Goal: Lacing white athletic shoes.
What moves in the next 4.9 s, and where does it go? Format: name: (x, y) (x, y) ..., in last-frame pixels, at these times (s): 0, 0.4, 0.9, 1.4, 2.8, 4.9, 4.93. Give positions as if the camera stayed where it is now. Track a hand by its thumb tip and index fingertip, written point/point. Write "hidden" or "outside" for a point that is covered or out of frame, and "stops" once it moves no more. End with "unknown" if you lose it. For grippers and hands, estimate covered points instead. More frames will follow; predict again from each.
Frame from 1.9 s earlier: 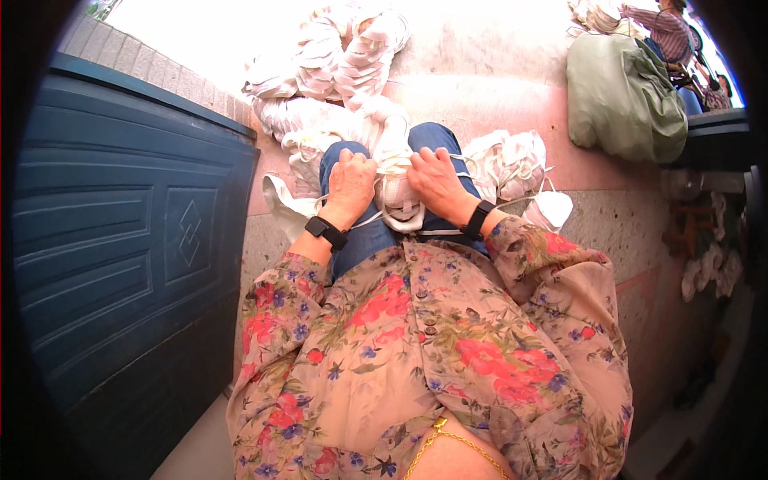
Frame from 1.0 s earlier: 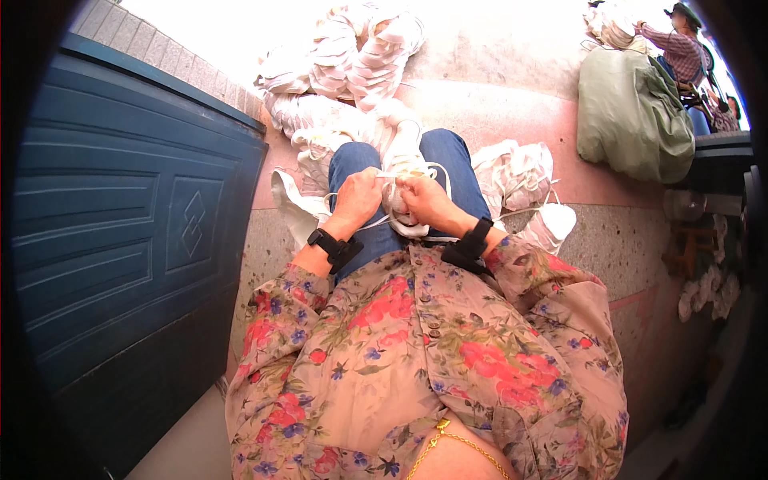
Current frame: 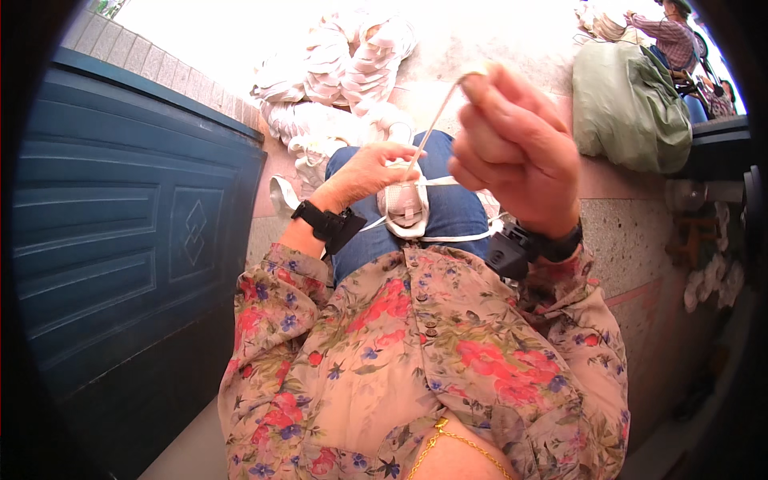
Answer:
white athletic shoe upper: (404, 198) (404, 194) (404, 194) (404, 191) (401, 188) (378, 177) (378, 177)
white shoelace: (426, 139) (434, 131) (403, 175) (388, 178) (400, 179) (387, 182) (387, 182)
white athletic shoe upper: (284, 198) (284, 198) (284, 198) (284, 198) (284, 198) (264, 205) (266, 200)
left hand: (415, 174)/(418, 163) (402, 153)/(411, 167) (264, 110)/(276, 115) (377, 191)/(378, 196) (387, 200)/(384, 197) (278, 145)/(277, 129) (296, 139)/(294, 122)
right hand: (501, 92)/(469, 97) (512, 66)/(487, 64) (470, 170)/(461, 165) (431, 193)/(433, 193) (421, 197)/(423, 191) (364, 222)/(373, 205) (344, 238)/(357, 216)

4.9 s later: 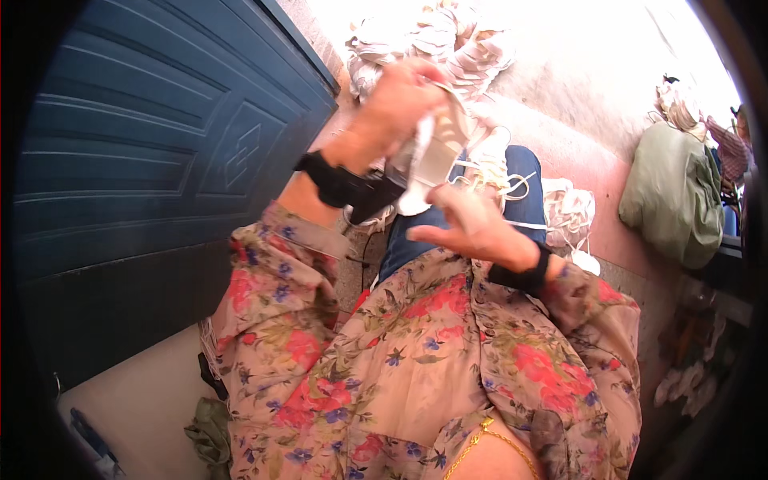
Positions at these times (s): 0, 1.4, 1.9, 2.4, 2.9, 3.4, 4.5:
white athletic shoe upper: (432, 146) (480, 166) (469, 168) (472, 169) (469, 166) (469, 168) (471, 181)
left hand: (432, 102)/(431, 86) (472, 211)/(476, 201) (460, 225)/(476, 214) (467, 207)/(481, 189) (470, 200)/(490, 185) (475, 206)/(490, 189) (472, 192)/(468, 199)
right hand: (434, 215)/(448, 198) (527, 202)/(518, 207) (533, 200)/(525, 202) (495, 197)/(507, 186) (493, 207)/(501, 187) (498, 203)/(506, 186) (469, 209)/(460, 215)

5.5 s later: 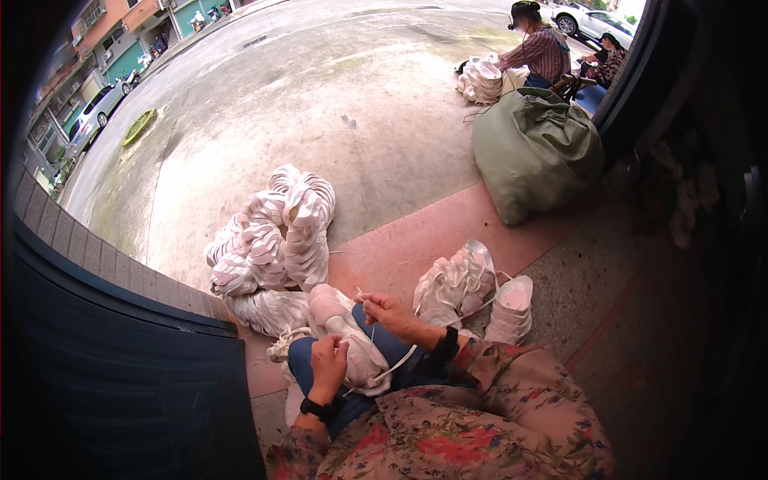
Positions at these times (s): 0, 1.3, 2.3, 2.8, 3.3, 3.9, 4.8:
white shoelace: (390, 364) (378, 365) (377, 363) (392, 324) (377, 363) (360, 344) (340, 357)
left hand: (346, 344)/(341, 340) (348, 336)/(344, 338) (343, 343)/(341, 340) (341, 343)/(339, 340) (342, 343)/(340, 340) (344, 343)/(339, 344) (101, 429)/(108, 436)
right hand: (362, 306)/(353, 306) (359, 334)/(362, 334) (349, 337)/(343, 329) (355, 342)/(348, 328) (347, 334)/(343, 328) (352, 335)/(348, 326) (589, 194)/(581, 188)

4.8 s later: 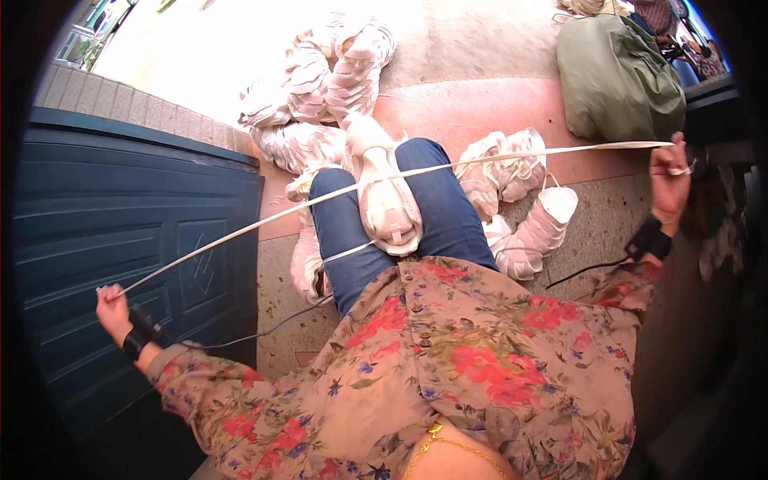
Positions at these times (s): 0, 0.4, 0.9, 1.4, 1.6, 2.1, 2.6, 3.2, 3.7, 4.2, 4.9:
white shoelace: (384, 178) (389, 175) (390, 175) (392, 176) (390, 175) (392, 177) (381, 180) (411, 191) (402, 185) (424, 207) (370, 186)
left hand: (97, 286)/(102, 292) (249, 198)/(249, 190) (391, 177)/(395, 179) (388, 177)/(391, 179) (387, 177)/(389, 178) (398, 187)/(386, 189) (389, 209)/(384, 213) (350, 186)/(354, 183) (402, 168)/(390, 166) (395, 163)/(390, 169) (357, 194)/(354, 199)
right hand: (682, 144)/(676, 132) (575, 126)/(566, 118) (409, 175)/(413, 180) (410, 179)/(408, 176) (402, 178)/(405, 175) (408, 188)/(411, 182) (401, 201)/(400, 191) (606, 142)/(602, 139) (406, 197)/(422, 206) (423, 249)/(441, 255) (384, 185)/(380, 179)

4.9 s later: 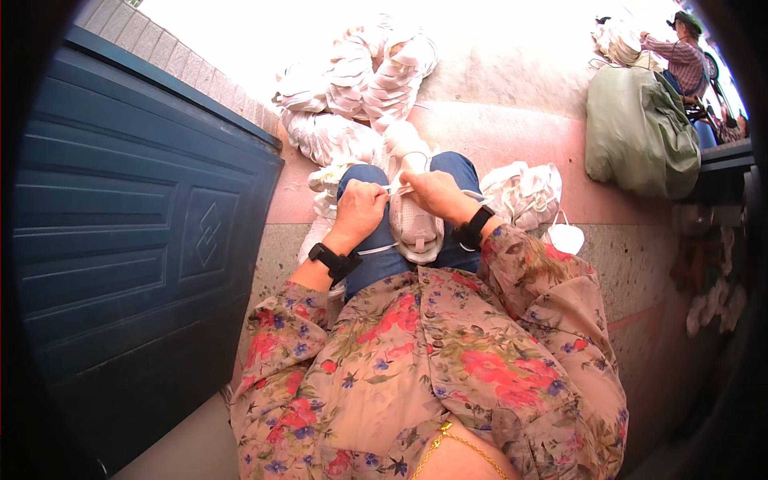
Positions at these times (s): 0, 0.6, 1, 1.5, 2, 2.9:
white shoelace: (400, 188) (409, 178) (431, 194) (409, 192) (414, 188) (417, 179)
left hand: (386, 194)/(381, 198) (397, 182)/(397, 177) (407, 185)/(398, 179) (398, 192)/(390, 187) (406, 203)/(404, 195) (421, 184)/(420, 192)
right hand: (413, 190)/(410, 183) (416, 177)/(419, 175) (457, 161)/(452, 171) (405, 197)/(414, 199) (428, 216)/(430, 213) (426, 178)/(411, 176)

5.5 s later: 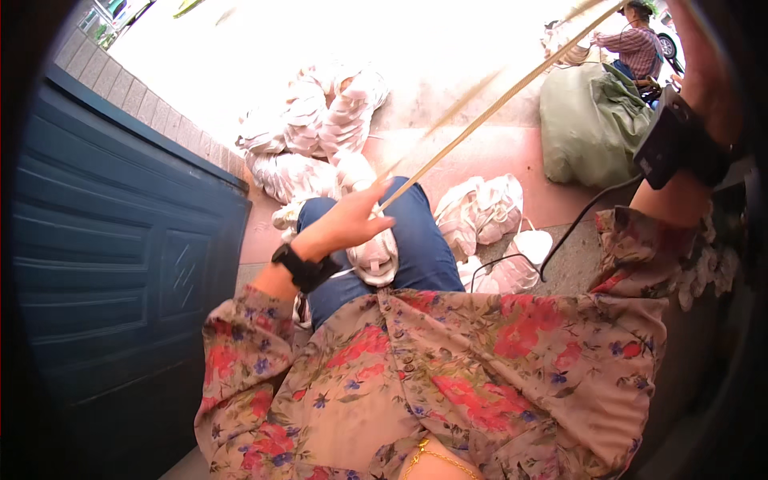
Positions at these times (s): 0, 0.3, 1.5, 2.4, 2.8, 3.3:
white shoelace: (432, 163) (361, 205) (365, 216) stops
left hand: (386, 216)/(388, 192) (199, 155)/(200, 168) (350, 231)/(349, 229) (352, 220)/(346, 219) (353, 229)/(349, 226) (350, 219)/(349, 216)

